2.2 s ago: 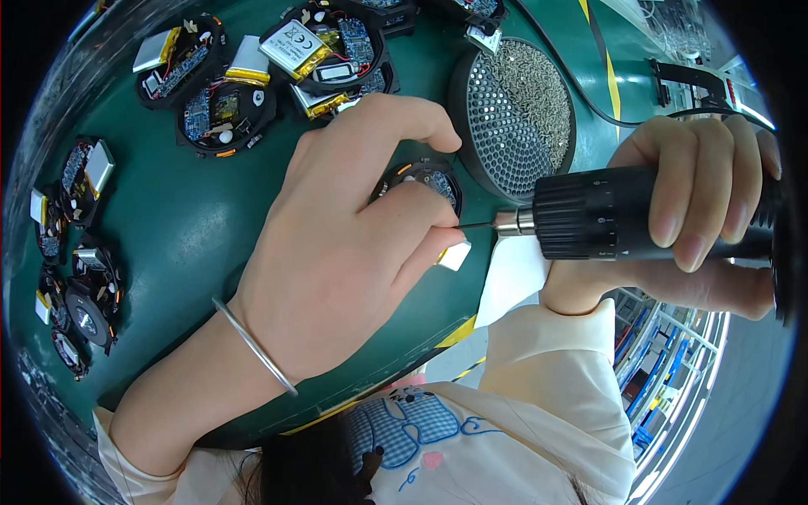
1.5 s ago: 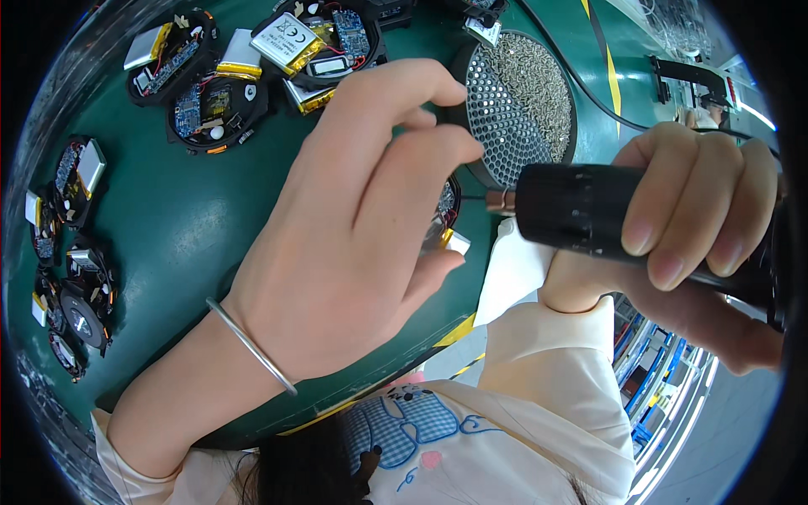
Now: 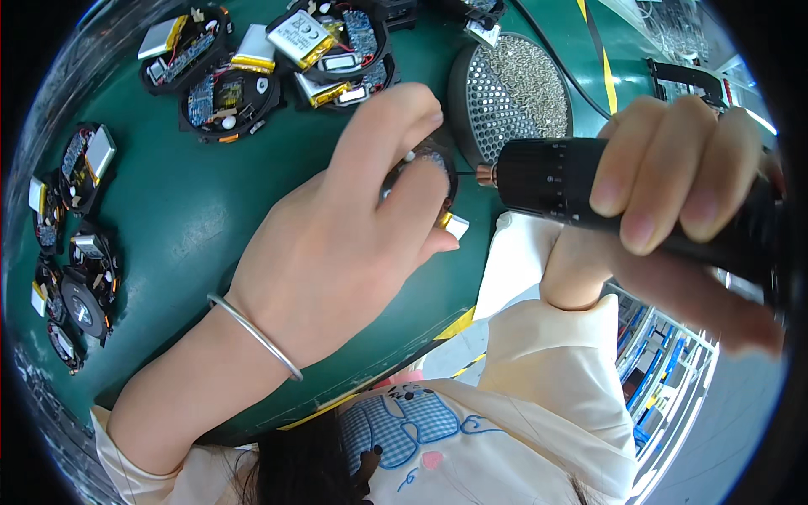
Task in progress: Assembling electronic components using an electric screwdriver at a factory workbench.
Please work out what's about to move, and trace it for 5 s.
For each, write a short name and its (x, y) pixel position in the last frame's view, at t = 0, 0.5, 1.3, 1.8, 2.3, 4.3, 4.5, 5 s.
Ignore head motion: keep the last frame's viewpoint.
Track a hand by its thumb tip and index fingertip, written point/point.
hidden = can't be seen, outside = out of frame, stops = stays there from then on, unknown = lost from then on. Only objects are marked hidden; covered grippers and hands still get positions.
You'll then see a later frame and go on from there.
black electric screwdriver: (600, 186) (631, 136) (604, 182) (595, 188) (629, 213) (643, 113) (651, 121) (667, 123)
round black watch assembly with battery: (423, 183) (421, 201) (424, 206) (426, 205) (432, 200) (154, 268) stops
round black watch assembly with battery: (93, 256) (93, 256) (93, 256) (93, 256) (93, 256) (163, 350) stops
round black watch assembly with battery: (83, 307) (83, 307) (83, 307) (83, 307) (83, 307) (137, 387) (94, 353) (94, 353)
left hand: (429, 247)/(433, 182) (390, 252)/(419, 197) (389, 251)/(415, 196) (390, 252)/(417, 197) (397, 244)/(424, 188) (150, 380)/(118, 355) (72, 365)/(47, 331) (225, 359)/(143, 259)

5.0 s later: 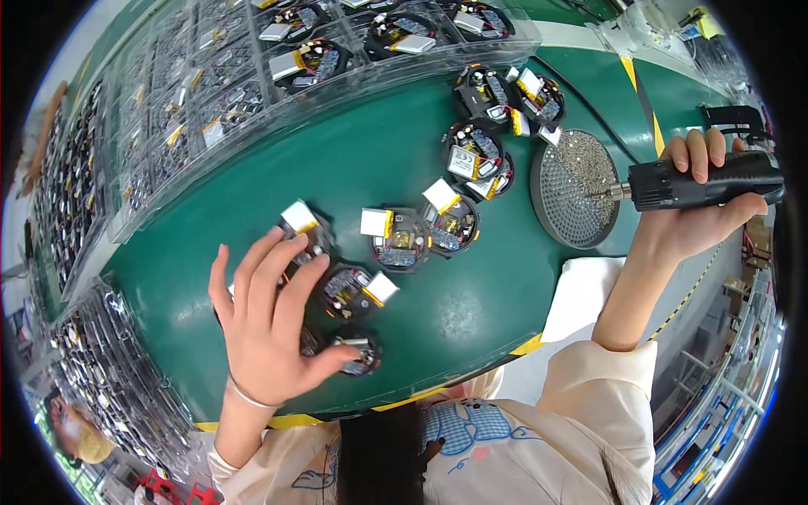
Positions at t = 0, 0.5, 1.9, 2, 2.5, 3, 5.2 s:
black electric screwdriver: (688, 182) (685, 217) (658, 237) (648, 249) (606, 266) (613, 272) (631, 267)
round black watch assembly with battery: (451, 223) (502, 239) (509, 241) (510, 243) (507, 243) (500, 239) (515, 236)
left hand: (363, 334)/(316, 258) (472, 286)/(492, 254) (487, 287)/(512, 249) (486, 289)/(513, 250) (493, 298)/(512, 247) (493, 303)/(515, 255) (505, 269)/(518, 254)
right hand: (763, 238)/(737, 152) (751, 319)/(766, 176) (737, 363)/(713, 247) (729, 375)/(705, 260) (678, 403)/(653, 283) (679, 413)/(661, 297) (712, 371)/(673, 257)

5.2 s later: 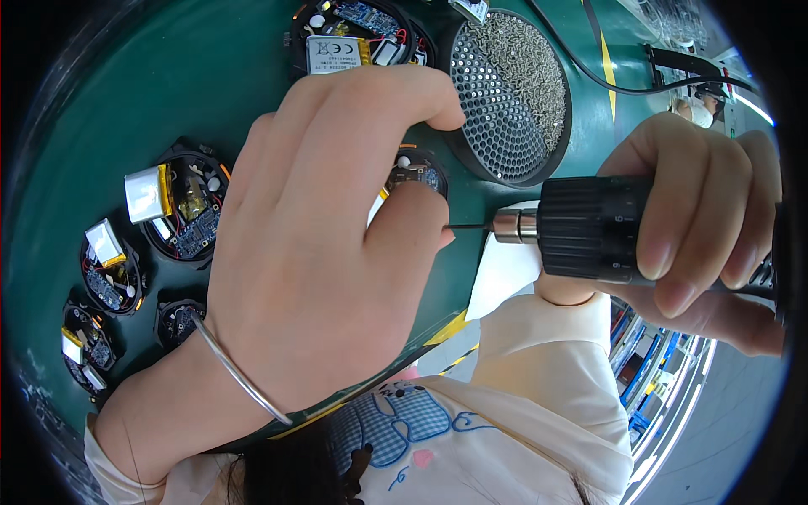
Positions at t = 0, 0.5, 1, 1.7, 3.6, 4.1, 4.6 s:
black electric screwdriver: (625, 230) (612, 215) (582, 229) (648, 165) hidden hidden (640, 169)
round black watch assembly with battery: (410, 183) (403, 173) (393, 167) (407, 189) (418, 190) (427, 199) (340, 156)
left hand: (400, 233)/(421, 209) (412, 247)/(472, 163) (387, 227)/(463, 142) (415, 254)/(409, 200) (402, 248)/(432, 182) (392, 224)/(418, 172) (412, 248)/(445, 207)
right hand: (728, 393)/(720, 241) (718, 414)/(711, 263) (692, 448)/(689, 307) unknown

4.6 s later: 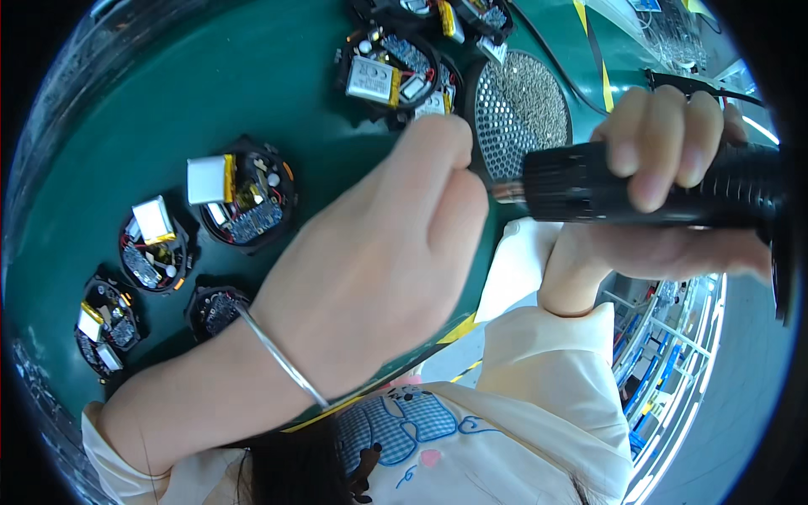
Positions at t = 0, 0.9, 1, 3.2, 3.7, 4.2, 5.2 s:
black electric screwdriver: (625, 184) (639, 147) (639, 146) hidden hidden (636, 156) (588, 183)
round black watch assembly with battery: (370, 169) (209, 93) stops
round black watch assembly with battery: (246, 194) (397, 219) (398, 215) (405, 219) (414, 216) (444, 190) (432, 194)
left hand: (429, 254)/(462, 216) (351, 297)/(375, 221) (353, 292)/(378, 214) (398, 288)/(437, 193) (397, 278)/(461, 202) (408, 249)/(451, 200) (402, 245)/(438, 179)
right hand: (754, 322)/(755, 157) (738, 304)/(681, 141) (736, 306)/(680, 141) unknown

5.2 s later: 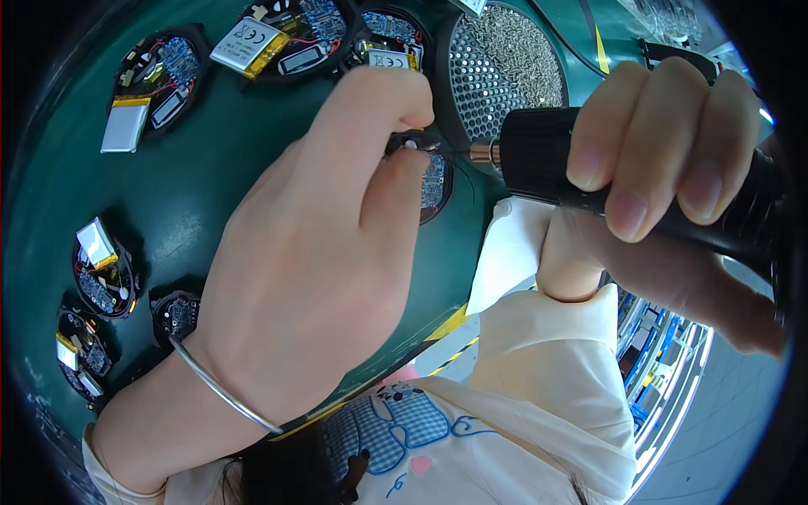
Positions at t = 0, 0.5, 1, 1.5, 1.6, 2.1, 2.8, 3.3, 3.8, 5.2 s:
black electric screwdriver: (603, 164) (595, 176) (593, 179) (603, 175) (609, 186) (609, 183) (640, 109) (659, 133) (637, 188) (633, 211)
round black watch assembly with battery: (419, 177) (425, 181) (416, 177) (416, 177) (416, 178) (418, 179) (393, 170) (401, 173) (397, 168) (412, 167)
left hand: (386, 236)/(424, 159) (368, 225)/(420, 174) (394, 237)/(425, 200) (393, 236)/(429, 191) (390, 235)/(426, 193) (392, 238)/(427, 201) (368, 223)/(436, 164) (393, 224)/(428, 161) (393, 219)/(417, 198) (396, 226)/(441, 146)
right hand: (729, 375)/(763, 240) (708, 408)/(746, 272) (687, 425)/(724, 280) (677, 430)/(718, 282) (679, 429)/(716, 287) (694, 411)/(682, 231) (754, 294)/(749, 132) unknown

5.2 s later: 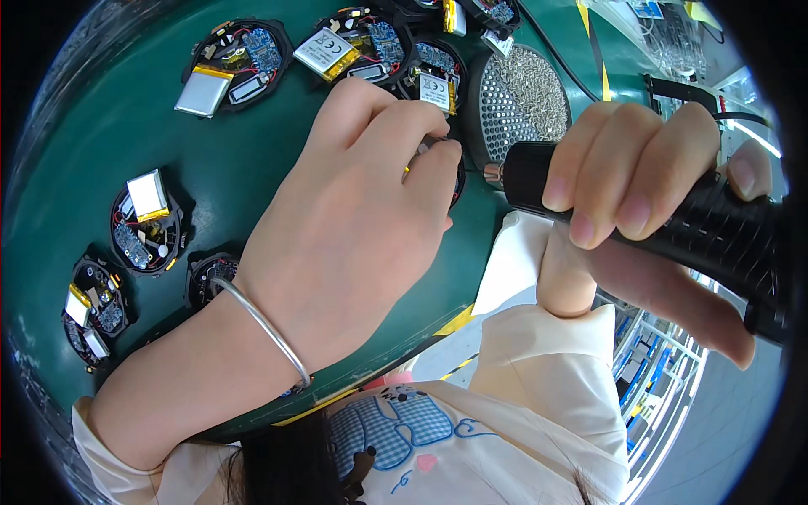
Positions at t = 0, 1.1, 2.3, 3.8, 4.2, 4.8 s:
black electric screwdriver: (612, 199) (653, 155) (650, 183) hidden hidden hidden
round black watch assembly with battery: (432, 170) (259, 46) stops
round black watch assembly with battery: hidden (300, 362) (435, 193) hidden (439, 214) (434, 204)
left hand: (415, 219)/(461, 152) (221, 281)/(157, 155) (400, 233)/(439, 178) (405, 205)/(429, 195) (406, 279)/(425, 207) (400, 266)/(424, 202)

